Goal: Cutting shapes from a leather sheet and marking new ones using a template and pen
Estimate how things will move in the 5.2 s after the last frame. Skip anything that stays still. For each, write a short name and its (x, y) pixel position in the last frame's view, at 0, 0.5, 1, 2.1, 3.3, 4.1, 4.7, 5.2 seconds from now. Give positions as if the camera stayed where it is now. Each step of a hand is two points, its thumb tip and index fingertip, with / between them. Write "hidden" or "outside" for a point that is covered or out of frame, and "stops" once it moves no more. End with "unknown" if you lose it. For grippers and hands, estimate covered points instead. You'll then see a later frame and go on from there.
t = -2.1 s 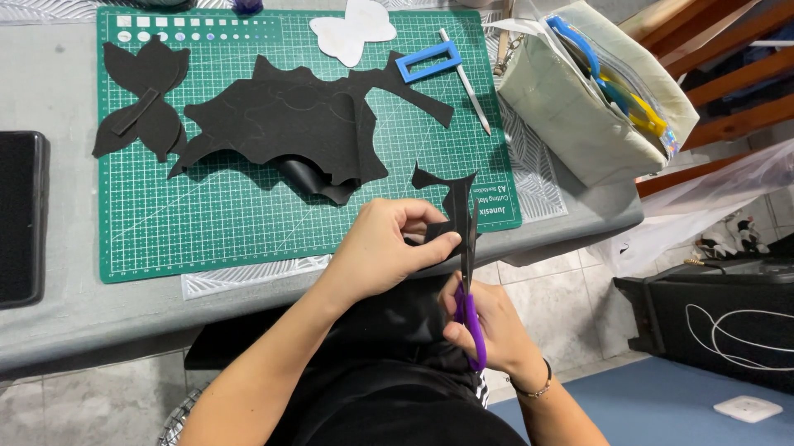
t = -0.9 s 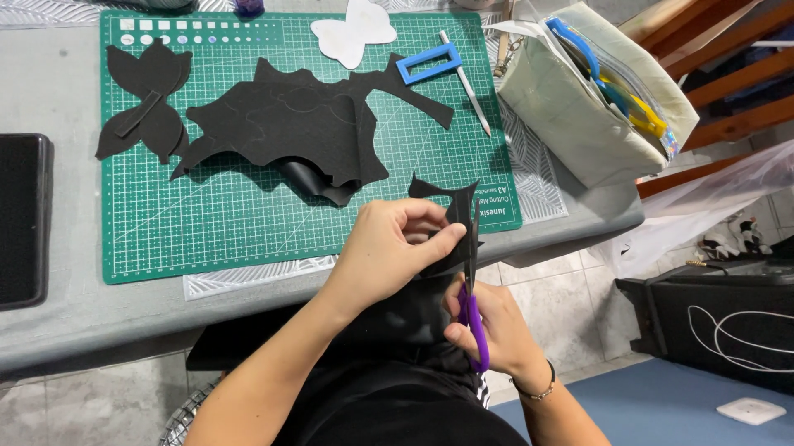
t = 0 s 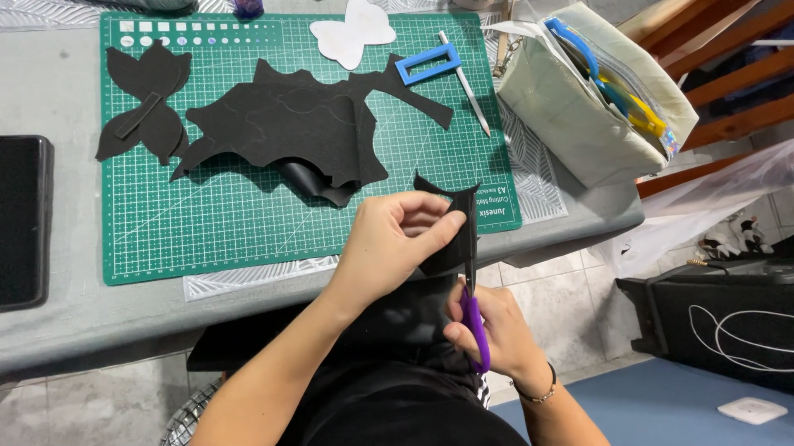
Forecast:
purple-handled scissors: (471, 297) (472, 293) (475, 284) (481, 260) (503, 255) (502, 278) (503, 277) (503, 270)
small black leather piece: (455, 232) (457, 236) (461, 235) (463, 219) (450, 196) (442, 225) (444, 225) (446, 220)
left hand: (461, 220)/(454, 220) (465, 226)/(457, 231) (469, 228)/(462, 232) (473, 201)/(475, 204) (461, 188)/(462, 184) (459, 229)/(462, 225) (464, 227)/(468, 223) (471, 224)/(470, 219)
right hand: (445, 326)/(459, 323) (446, 323)/(461, 319) (449, 315)/(465, 311) (449, 285)/(464, 290) (487, 293)/(493, 293) (490, 326)/(507, 310) (488, 319)/(513, 311) (489, 312)/(512, 308)

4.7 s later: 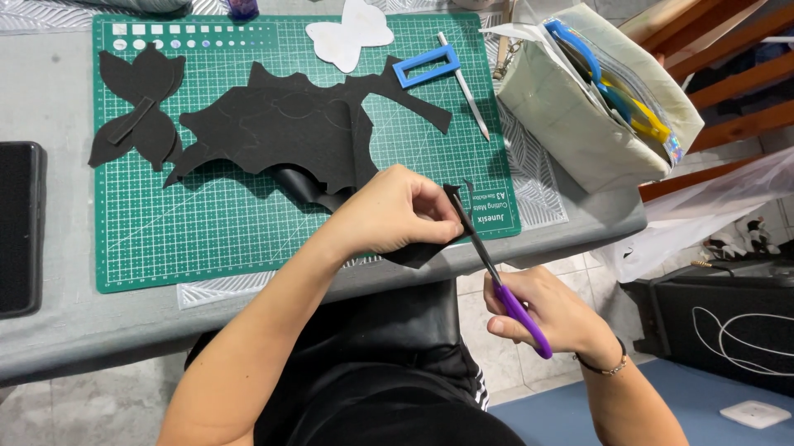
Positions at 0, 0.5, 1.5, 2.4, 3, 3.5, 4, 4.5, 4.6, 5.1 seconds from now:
purple-handled scissors: (496, 282) (497, 276) (494, 244) (484, 259) (488, 266) (490, 272) (492, 279) (493, 284) stops
small black leather piece: (435, 230) (439, 225) (450, 180) (457, 177) (466, 201) (471, 198) stops
left hand: (456, 233)/(460, 228) (463, 229)/(463, 224) (415, 198)/(443, 189) (455, 174)/(451, 178) (461, 209)/(460, 207) (463, 215)/(463, 213) (465, 222)/(464, 218) (468, 225)/(465, 223) (467, 225)/(465, 223) (463, 211)/(459, 210)
right hand: (480, 326)/(506, 317) (481, 319)/(505, 314) (467, 280)/(478, 286) (471, 295)/(467, 297) (473, 304)/(481, 304) (474, 313)/(480, 304) (474, 319)/(485, 309) (470, 327)/(488, 320) stops

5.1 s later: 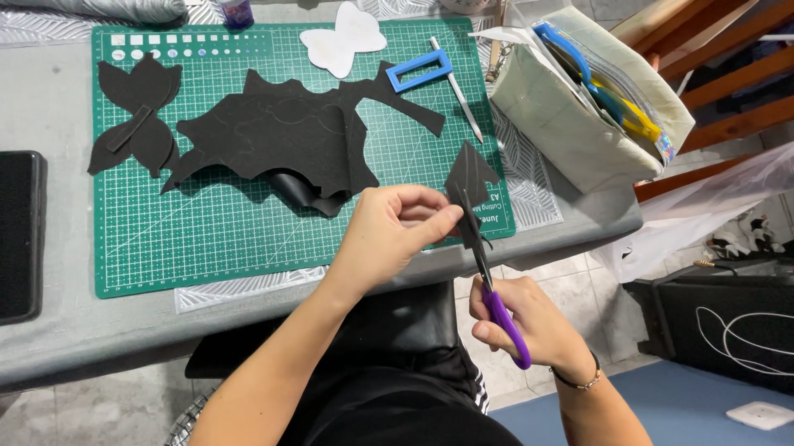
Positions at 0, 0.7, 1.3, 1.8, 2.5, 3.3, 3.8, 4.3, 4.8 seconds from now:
purple-handled scissors: (489, 289) (489, 287) (490, 286) (490, 283) (486, 265) (483, 217) (512, 206) (486, 273) (486, 268)
small black leather piece: (469, 199) (470, 204) (474, 209) (474, 208) (477, 202) (468, 164) (428, 177) (456, 210) (462, 216)
left hand: (457, 214)/(454, 214) (460, 224)/(457, 220) (460, 221)/(459, 217) (461, 221)/(458, 216) (463, 215)/(462, 210) (467, 175)/(466, 169) (437, 164)/(437, 158) (455, 216)/(460, 208) (460, 222)/(467, 214)
right hand: (465, 330)/(484, 328) (464, 327)/(485, 325) (464, 325)/(483, 319) (465, 324)/(489, 324) (461, 304)/(482, 306) (456, 251)/(476, 252) (487, 238)/(498, 248) (471, 316)/(485, 310) (463, 309)/(481, 310)

